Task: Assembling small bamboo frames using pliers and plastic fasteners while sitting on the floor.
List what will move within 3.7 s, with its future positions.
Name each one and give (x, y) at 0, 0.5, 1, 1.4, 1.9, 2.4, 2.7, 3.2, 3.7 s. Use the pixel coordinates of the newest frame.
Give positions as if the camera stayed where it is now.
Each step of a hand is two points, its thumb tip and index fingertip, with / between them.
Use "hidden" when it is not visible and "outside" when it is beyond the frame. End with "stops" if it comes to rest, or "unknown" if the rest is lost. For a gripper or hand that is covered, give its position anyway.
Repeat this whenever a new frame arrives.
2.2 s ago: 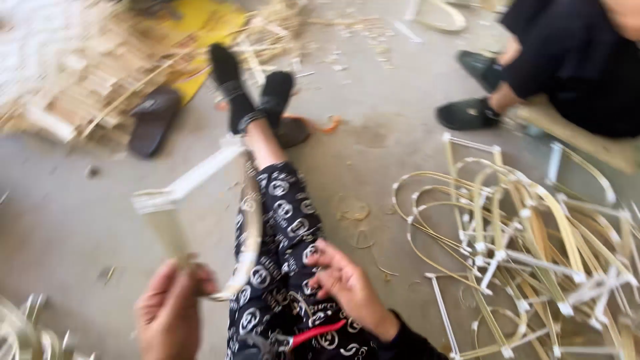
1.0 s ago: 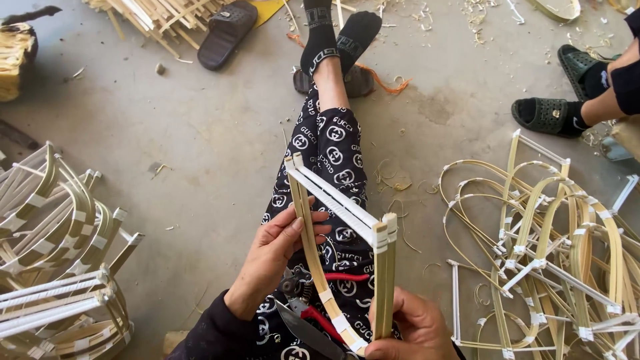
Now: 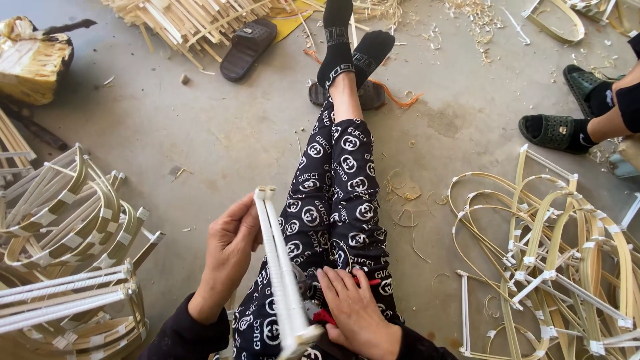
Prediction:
red-handled cutting pliers: (330, 298) (392, 261) (349, 280) (332, 295) (341, 247) (355, 242) (352, 259) (340, 265) (322, 275)
U-shaped bamboo frame with white crossbar: (282, 275) (298, 305) (306, 314) (304, 319) (300, 308) (329, 289) (334, 308) (324, 303) (276, 303)
left hand: (258, 209)/(265, 190) (293, 269)/(305, 254) (302, 280)/(313, 265) (306, 286)/(319, 273) (297, 271)/(312, 259) (296, 332)/(319, 305) (331, 270)/(342, 250) (312, 270)/(322, 264) (282, 260)/(296, 240)
right hand: (327, 324)/(321, 270) (374, 278)/(374, 229) (359, 297)/(354, 246) (350, 309)/(344, 254) (347, 262)/(351, 249) (343, 252)/(340, 236) (339, 274)/(335, 257) (361, 270)/(365, 237) (326, 307)/(329, 255)

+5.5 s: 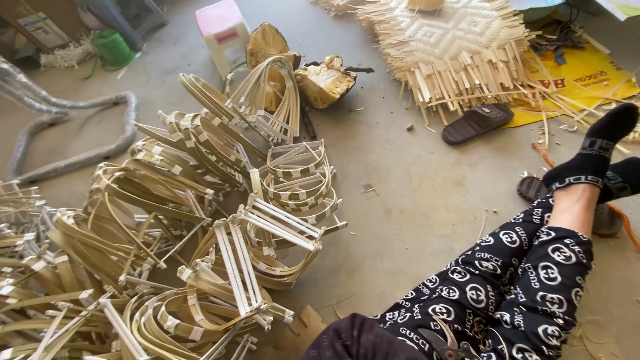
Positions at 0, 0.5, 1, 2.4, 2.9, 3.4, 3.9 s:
red-handled cutting pliers: hidden hidden hidden outside (452, 358) outside (560, 356)
U-shaped bamboo frame with white crossbar: hidden hidden hidden (448, 312) (380, 286) (429, 334) (479, 310)

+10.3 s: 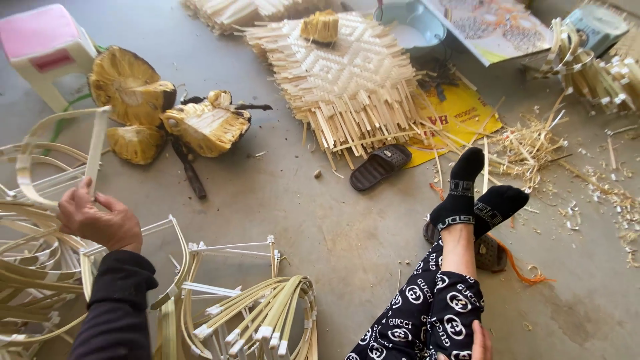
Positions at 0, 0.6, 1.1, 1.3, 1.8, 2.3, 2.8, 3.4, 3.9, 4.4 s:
U-shaped bamboo frame with white crossbar: (65, 160) outside outside outside outside outside outside outside outside outside
left hand: (98, 204)/(95, 187) outside/(404, 345) outside outside outside outside outside outside outside outside
right hand: (438, 348)/(477, 321) outside outside outside outside outside outside outside outside outside

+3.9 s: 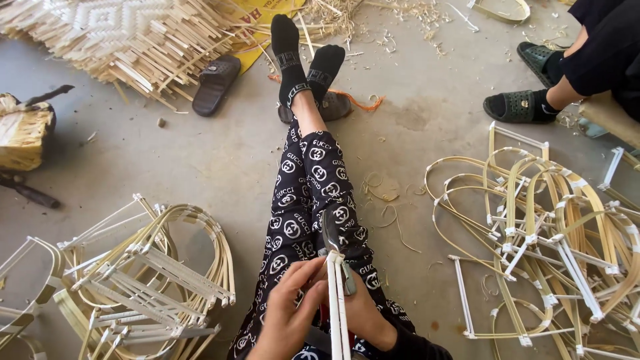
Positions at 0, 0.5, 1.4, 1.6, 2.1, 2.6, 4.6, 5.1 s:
red-handled cutting pliers: (336, 258) (436, 245) (334, 296) (332, 300) (329, 299) (339, 278) (369, 284) (321, 290)
U-shaped bamboo frame with white crossbar: (338, 305) (328, 312) (309, 334) (304, 340) (300, 326) (232, 272) hidden hidden
left hand: (325, 283)/(325, 257) (312, 277)/(324, 265) (305, 303)/(320, 287) (302, 308)/(318, 294) (293, 313)/(302, 295) (195, 260)/(201, 250) (222, 228)/(228, 214) (201, 286)/(197, 276)
right hand: (317, 291)/(317, 280) (434, 252)/(417, 224) (337, 324)/(331, 268) (338, 323)/(331, 269) (337, 309)/(327, 279) (329, 326)/(324, 264) (380, 268)/(368, 261) (375, 268)/(363, 258)

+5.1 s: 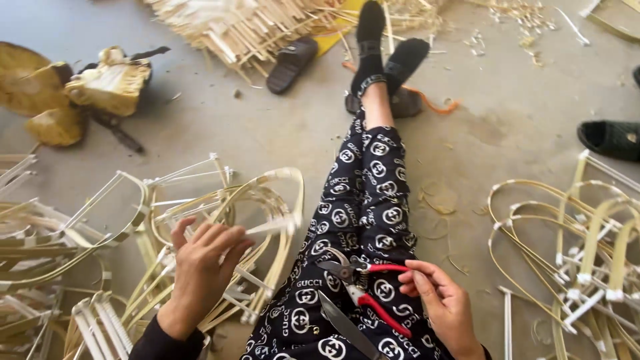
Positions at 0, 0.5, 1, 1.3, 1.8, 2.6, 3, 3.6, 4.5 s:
red-handled cutting pliers: (362, 283) (372, 295) (372, 295) (372, 295) (371, 281) (419, 286) (427, 269) (444, 274) (449, 315)
U-shaped bamboo frame with white crossbar: (262, 235) (335, 239) (337, 267) (308, 255) (304, 274) (347, 304) (377, 326) (377, 327) (365, 326)
left hand: (250, 249)/(249, 240) (279, 289)/(289, 266) (295, 264)/(310, 222) (340, 210)/(316, 165) (335, 241)/(343, 228) (326, 259)/(336, 246) (315, 320)/(330, 280) (378, 300)/(388, 290) (363, 295)/(377, 282)
right hand: (420, 277)/(409, 263) (427, 243)/(435, 206) (411, 253)/(398, 244) (347, 302)/(339, 306) (357, 307)/(363, 258) (396, 292)/(403, 248) (389, 279)/(386, 250) (410, 288)/(416, 245) (410, 316)/(411, 277)

